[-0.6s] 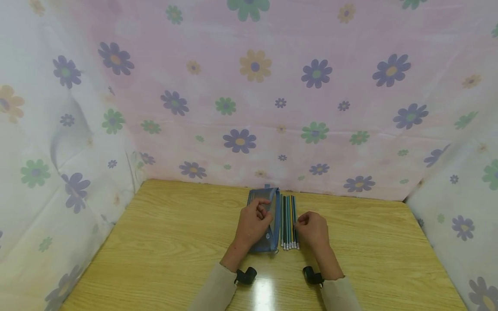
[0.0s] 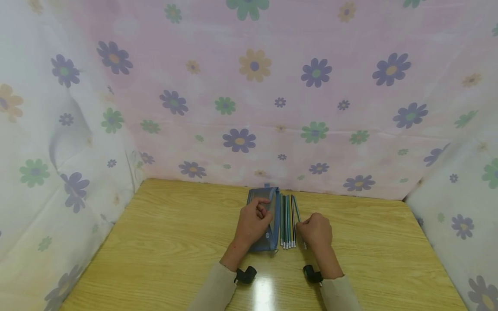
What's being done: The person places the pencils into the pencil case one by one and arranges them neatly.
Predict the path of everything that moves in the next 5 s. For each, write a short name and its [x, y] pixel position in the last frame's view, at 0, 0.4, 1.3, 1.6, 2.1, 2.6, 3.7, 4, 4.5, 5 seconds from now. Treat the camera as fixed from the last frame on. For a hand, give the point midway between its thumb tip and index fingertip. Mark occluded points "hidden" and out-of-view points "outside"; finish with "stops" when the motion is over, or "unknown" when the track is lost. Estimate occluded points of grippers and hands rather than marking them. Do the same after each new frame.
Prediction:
blue striped pencil: [300, 221] [301, 223] [301, 222] [298, 222] [294, 219] [291, 219] [284, 219] [280, 218] [277, 219] hidden
right hand: [295, 230] [298, 231] [294, 231] [293, 230] [289, 226] [287, 226] [279, 223] [277, 221] [273, 221] [273, 220]

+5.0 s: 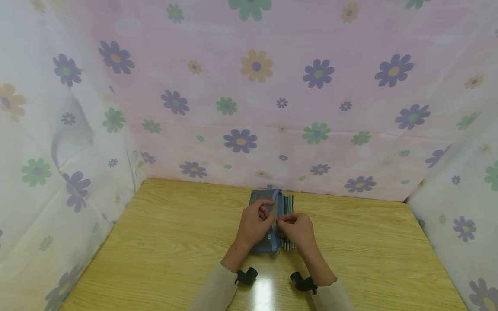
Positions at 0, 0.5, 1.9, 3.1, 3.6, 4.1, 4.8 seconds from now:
right hand: [273, 221] [277, 219] [290, 217] [291, 221] [294, 225] [297, 233] [296, 233]

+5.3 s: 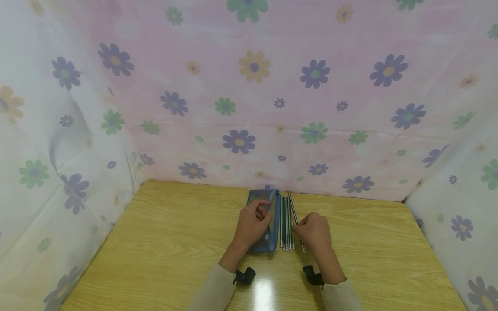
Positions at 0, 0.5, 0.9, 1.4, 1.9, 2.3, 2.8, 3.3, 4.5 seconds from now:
dark striped pencil: [297, 223] [292, 222] [288, 221] [284, 220] [280, 220] [278, 220] [276, 220] hidden hidden
right hand: [291, 233] [287, 231] [284, 228] [281, 225] [276, 223] [273, 222] [272, 222] [271, 221] [283, 217]

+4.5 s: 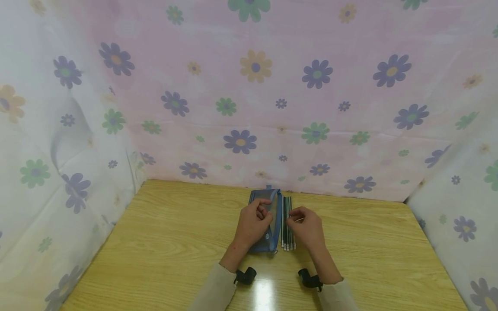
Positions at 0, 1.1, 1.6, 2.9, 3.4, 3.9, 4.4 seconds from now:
right hand: [284, 218] [290, 219] [291, 224] [293, 234] stops

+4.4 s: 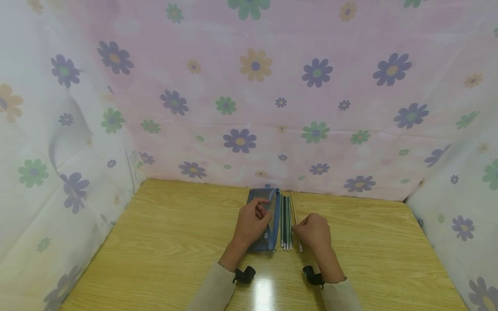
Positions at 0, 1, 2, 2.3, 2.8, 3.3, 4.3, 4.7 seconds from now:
yellow striped pencil: [296, 222] [290, 221] [283, 219] [280, 219] [278, 220] hidden hidden hidden
right hand: [292, 233] [286, 229] [280, 226] [277, 225] [273, 223] [273, 223] [282, 219] [285, 220]

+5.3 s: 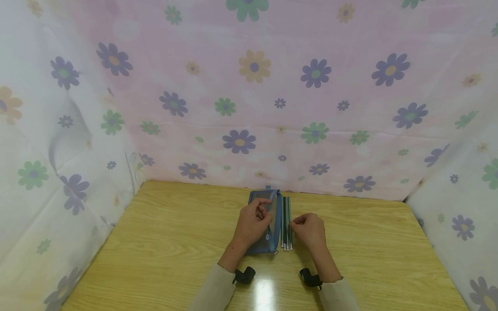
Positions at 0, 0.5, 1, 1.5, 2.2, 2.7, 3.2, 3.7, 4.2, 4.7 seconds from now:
green striped pencil: [290, 223] [290, 223] [291, 223] [293, 224] [295, 223] [295, 222] [292, 221] [287, 221] [285, 221] [280, 219]
right hand: [287, 225] [287, 228] [287, 231] [288, 233] [290, 233] [289, 232] [288, 230] [284, 230] [282, 228] [276, 225]

